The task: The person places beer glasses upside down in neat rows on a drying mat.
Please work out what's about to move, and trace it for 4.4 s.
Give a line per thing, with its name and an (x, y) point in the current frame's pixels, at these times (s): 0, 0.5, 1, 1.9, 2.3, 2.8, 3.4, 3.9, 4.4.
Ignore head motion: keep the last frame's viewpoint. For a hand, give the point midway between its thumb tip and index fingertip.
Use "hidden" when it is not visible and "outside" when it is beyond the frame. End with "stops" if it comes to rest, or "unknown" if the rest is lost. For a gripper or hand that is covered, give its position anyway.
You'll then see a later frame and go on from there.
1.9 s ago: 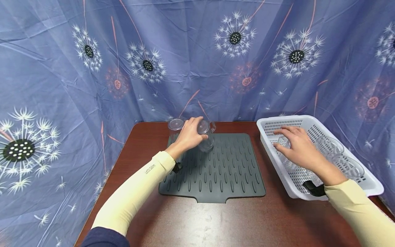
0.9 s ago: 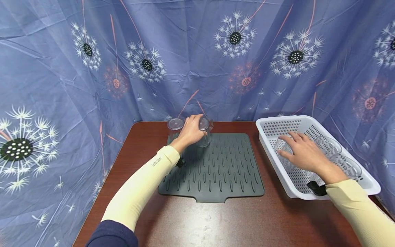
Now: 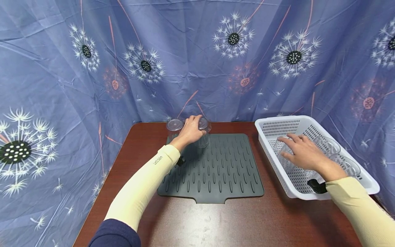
left hand: (207, 123) (210, 123) (211, 122) (211, 124) (213, 124) (211, 124) (212, 124) (211, 125) (207, 132)

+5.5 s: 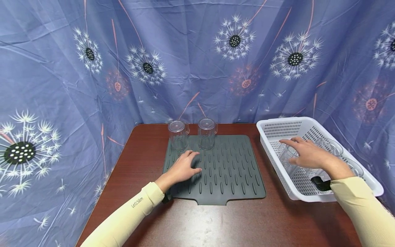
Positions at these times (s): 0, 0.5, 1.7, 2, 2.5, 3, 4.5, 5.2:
clear beer mug with handle: (289, 157) (291, 156) (293, 152) (293, 149) (292, 141) (284, 138) (251, 148) (236, 157)
left hand: (204, 161) (203, 170) stops
right hand: (288, 152) (288, 151) (296, 143) (299, 138) (303, 130) (297, 128) (267, 137) (251, 147)

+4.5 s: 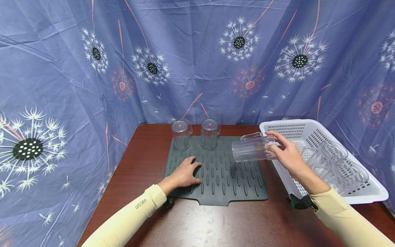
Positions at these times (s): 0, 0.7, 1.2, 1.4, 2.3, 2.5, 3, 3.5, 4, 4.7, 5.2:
clear beer mug with handle: (254, 149) (239, 158) (233, 162) (232, 162) (227, 163) (226, 163) (226, 163) (227, 162) (225, 161) (224, 157) (226, 155)
right hand: (270, 139) (255, 149) (248, 152) (247, 153) (242, 154) (241, 154) (241, 154) (244, 154) (249, 155) (268, 152) (291, 151)

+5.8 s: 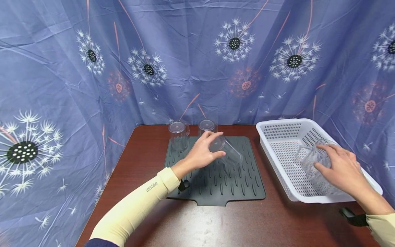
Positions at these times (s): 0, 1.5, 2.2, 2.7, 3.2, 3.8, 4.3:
clear beer mug with handle: (225, 149) (232, 140) (234, 137) stops
left hand: (229, 143) (239, 130) (242, 127) (241, 127) (243, 128) (243, 128) (239, 129)
right hand: (320, 154) (333, 162) stops

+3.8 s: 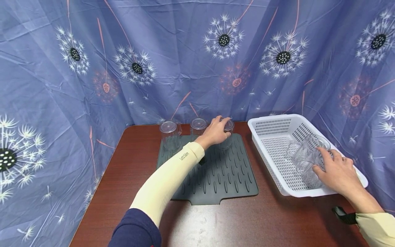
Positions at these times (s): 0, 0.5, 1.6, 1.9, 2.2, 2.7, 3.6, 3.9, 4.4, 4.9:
clear beer mug with handle: (322, 172) (322, 172) (322, 172) (322, 172) (322, 172) (322, 172) (316, 172) (312, 171) (306, 169) (303, 163)
left hand: (235, 125) (231, 127) (215, 153) (210, 161) (205, 167) unknown
right hand: (321, 158) (321, 157) (320, 157) (320, 157) (320, 157) (319, 157) (322, 160) (318, 159) (316, 156) (317, 150)

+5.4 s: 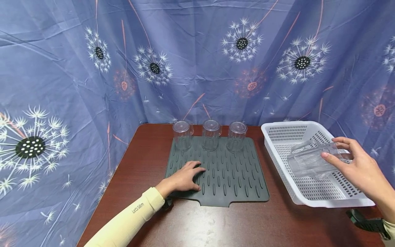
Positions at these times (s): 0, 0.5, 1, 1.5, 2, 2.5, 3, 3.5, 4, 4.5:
clear beer mug with handle: (312, 161) (297, 152) (278, 155) (259, 158) (244, 162) (236, 165) (229, 167) (225, 168) (222, 166) (217, 166)
left hand: (207, 179) (207, 179) (207, 179) (207, 179) (208, 178) (209, 174) (213, 170) (214, 165) (212, 162) (209, 160)
right hand: (332, 146) (315, 141) (296, 143) (276, 147) (260, 149) (252, 153) (246, 156) (241, 158) (238, 158) (235, 160)

